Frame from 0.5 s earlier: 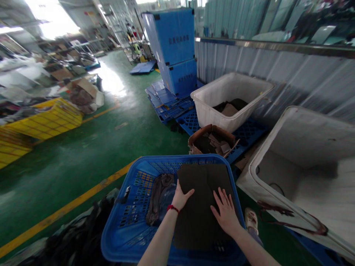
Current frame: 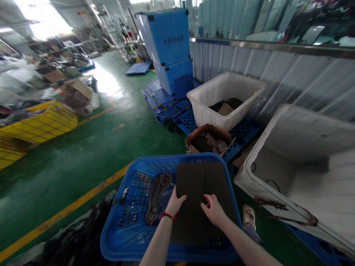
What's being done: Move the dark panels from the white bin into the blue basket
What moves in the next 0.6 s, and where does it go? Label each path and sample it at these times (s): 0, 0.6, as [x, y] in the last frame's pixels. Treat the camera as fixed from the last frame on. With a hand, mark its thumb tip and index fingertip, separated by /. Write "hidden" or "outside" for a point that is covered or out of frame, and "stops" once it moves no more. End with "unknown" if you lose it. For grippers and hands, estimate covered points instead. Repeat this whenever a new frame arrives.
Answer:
left hand: [189, 194]/[179, 185] [188, 187]/[172, 180]
right hand: [202, 203]/[203, 197] [227, 191]/[225, 187]

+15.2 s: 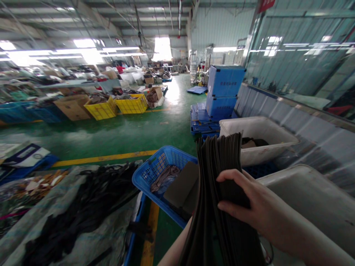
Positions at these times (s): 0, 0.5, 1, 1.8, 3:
stack of dark panels: [222, 203] [224, 193] [246, 198] [205, 198] [205, 191]
right hand: [222, 203]/[217, 185] [227, 201]/[218, 186] [257, 185]/[252, 177] [214, 188]/[215, 186] [216, 191]/[211, 193]

